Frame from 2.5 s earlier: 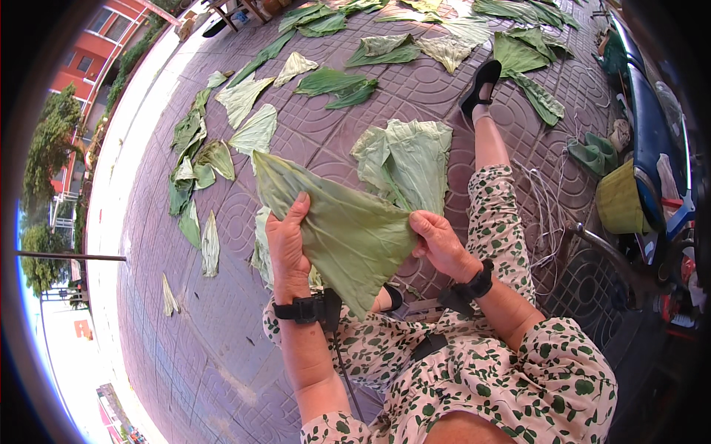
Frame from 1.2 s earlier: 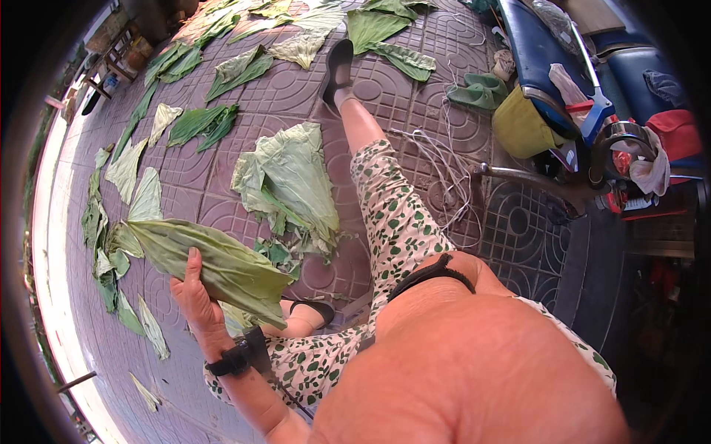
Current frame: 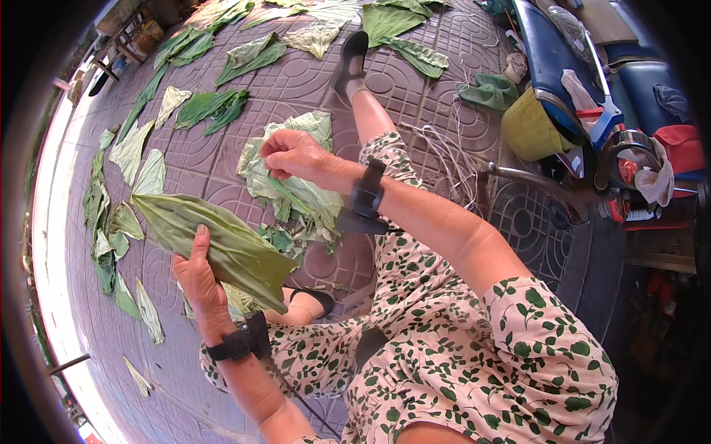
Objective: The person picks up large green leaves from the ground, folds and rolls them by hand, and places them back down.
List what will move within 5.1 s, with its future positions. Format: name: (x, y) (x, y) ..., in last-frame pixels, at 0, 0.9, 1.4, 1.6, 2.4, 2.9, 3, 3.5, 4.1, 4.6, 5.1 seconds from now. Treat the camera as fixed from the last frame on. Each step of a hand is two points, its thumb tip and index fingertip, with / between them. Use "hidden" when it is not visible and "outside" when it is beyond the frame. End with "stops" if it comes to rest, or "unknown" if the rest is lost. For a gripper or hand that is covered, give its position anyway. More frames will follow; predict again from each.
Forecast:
large green leaf: (222, 244) (247, 247) (272, 232) (285, 232) (306, 247) (309, 266) (308, 265) (121, 168) (207, 290) stops
left hand: (201, 229)/(196, 221) (214, 222)/(214, 214) (269, 224)/(274, 212) (271, 222)/(275, 216) (190, 226)/(181, 223) (303, 232)/(301, 224) (294, 226)/(290, 222) (113, 290)/(115, 287) (246, 331)/(248, 324) (304, 300)/(299, 293) (293, 308)/(294, 303)
right hand: (267, 161)/(263, 157) (302, 237)/(295, 236) (279, 221)/(266, 205) (289, 205)/(282, 202) (317, 181)/(308, 180) (308, 239)/(304, 231) (308, 234)/(302, 225) (368, 172)/(364, 171) (377, 179)/(372, 179) (378, 181)/(373, 180) (364, 201)/(359, 198)

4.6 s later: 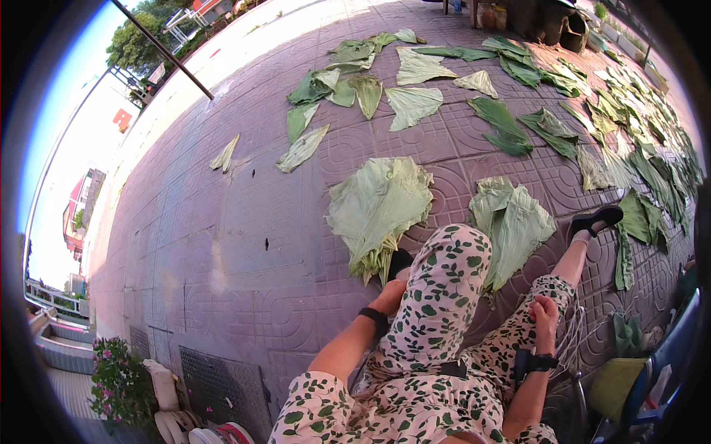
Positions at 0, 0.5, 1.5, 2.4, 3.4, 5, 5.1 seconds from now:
large pale green leaf: (519, 230) (519, 230) (519, 230) (507, 240) (512, 238) (509, 264) (508, 260)
left hand: (414, 296)/(417, 289) (411, 292)/(413, 290) (401, 291)/(401, 292) (499, 199)/(500, 194) (509, 230)/(509, 238) (502, 243)/(503, 238) (500, 236)/(501, 230)
right hand: (538, 302)/(536, 297) (522, 301)/(521, 296) (522, 297)/(520, 293) (487, 285)/(491, 287) (485, 290)/(486, 273) (546, 283)/(548, 270) (551, 283)/(552, 270)

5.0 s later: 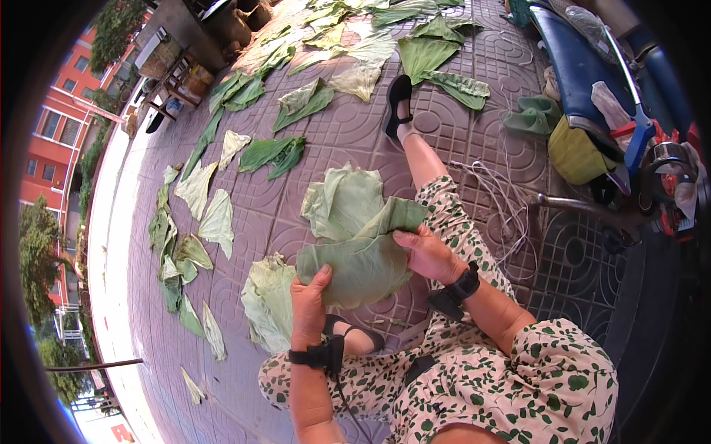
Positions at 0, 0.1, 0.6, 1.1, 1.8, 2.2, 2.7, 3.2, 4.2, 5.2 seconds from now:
large pale green leaf: (355, 266) (350, 265) (327, 264) (341, 275) (356, 252) (357, 254) (353, 254) (336, 264) (365, 248) (374, 252)
folded green leaf: (400, 214) (400, 212) (388, 268) (366, 316) stops
left hand: (328, 269)/(328, 260) (321, 267)/(319, 259) (297, 267)/(291, 260) (318, 266)/(323, 259) (306, 252)/(317, 245) (302, 252)/(313, 246) (295, 251)/(307, 246) (280, 259)/(293, 252) (317, 245)/(330, 244) (350, 227)/(357, 241)
right hand: (397, 235)/(386, 224) (400, 229)/(389, 219) (398, 238)/(405, 220) (372, 254)/(360, 243) (392, 228)/(383, 217) (397, 226)/(387, 216) (397, 222)/(379, 212) (372, 276)/(355, 264) (388, 241)/(378, 240) (382, 251)/(378, 255)

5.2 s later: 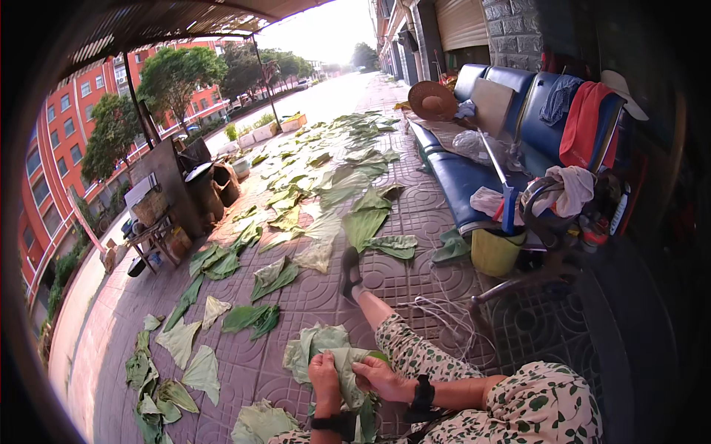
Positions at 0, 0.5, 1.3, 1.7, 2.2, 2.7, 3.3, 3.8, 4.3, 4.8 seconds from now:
large pale green leaf: (349, 370) (350, 371) (345, 370) (345, 371) (356, 374) (339, 385) (259, 391) (272, 443) outside (258, 414)
left hand: (328, 351)/(335, 360) (341, 350)/(339, 357) (327, 350)/(330, 357) (328, 349)/(329, 357) (349, 362)/(349, 359) (326, 377)/(326, 371) (239, 384)/(240, 381) outside outside (176, 432)/(174, 420)
right hand: (354, 364)/(352, 367) (353, 368)/(352, 370) (353, 369)/(352, 373) (353, 371)/(353, 375) (363, 356)/(359, 358) (369, 362)/(365, 359) (400, 335)/(396, 335) (404, 329)/(400, 329) (392, 340)/(388, 340) (374, 383)/(370, 383)

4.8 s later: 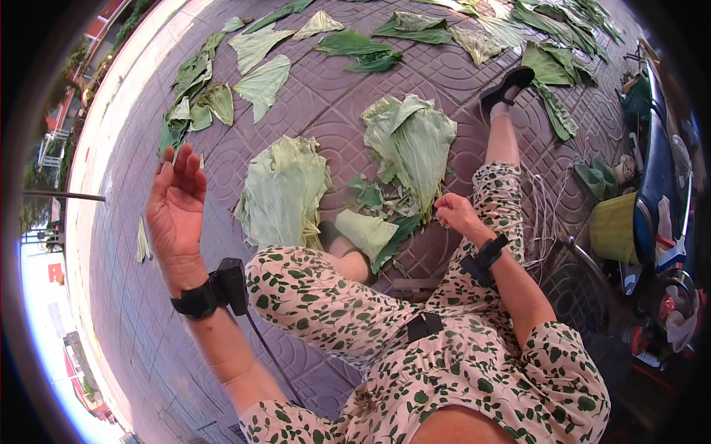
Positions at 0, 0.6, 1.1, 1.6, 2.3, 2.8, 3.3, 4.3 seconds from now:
folded green leaf: (373, 235) (371, 232) (368, 190) (429, 185) (445, 178) (431, 178) (402, 178) (393, 179)
left hand: (164, 172)/(171, 149) (321, 142)/(327, 127) (330, 150)/(333, 135) (355, 147)/(361, 146) (408, 184)/(408, 171) (394, 177)/(393, 166) (366, 158)/(368, 154) (366, 164)/(384, 164)
right hand: (441, 211)/(437, 207) (383, 248)/(386, 249) (386, 213)/(373, 203) (458, 172)/(435, 163) (464, 169)/(451, 164) (468, 159)/(463, 154) (456, 164)/(433, 155) (433, 184)/(412, 169)

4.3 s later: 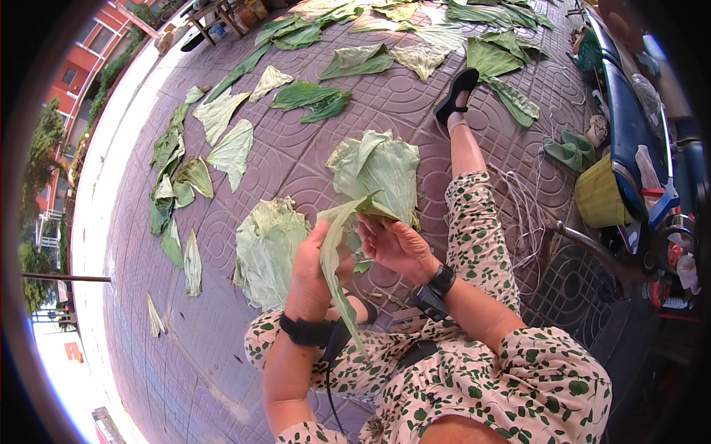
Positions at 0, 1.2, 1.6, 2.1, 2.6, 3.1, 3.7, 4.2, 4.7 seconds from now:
folded green leaf: (339, 239) (354, 231) (358, 235) (379, 235) (386, 240) (337, 189) (274, 261) (274, 249) (274, 249)
left hand: (325, 221)/(341, 217) (335, 219)/(333, 211) (346, 224)/(341, 212) (369, 232)/(365, 222) (379, 235)/(378, 237) (314, 196)/(316, 190) (281, 300)/(281, 299) (272, 299)/(271, 298) (246, 259)/(245, 257)
right hand: (393, 222)/(372, 212) (398, 209)/(390, 204) (392, 213)/(382, 206) (401, 204)/(393, 204) (413, 209)/(403, 210) (376, 172)/(374, 174) (418, 238)/(412, 235) (404, 254)/(401, 252) (407, 253)/(403, 250)

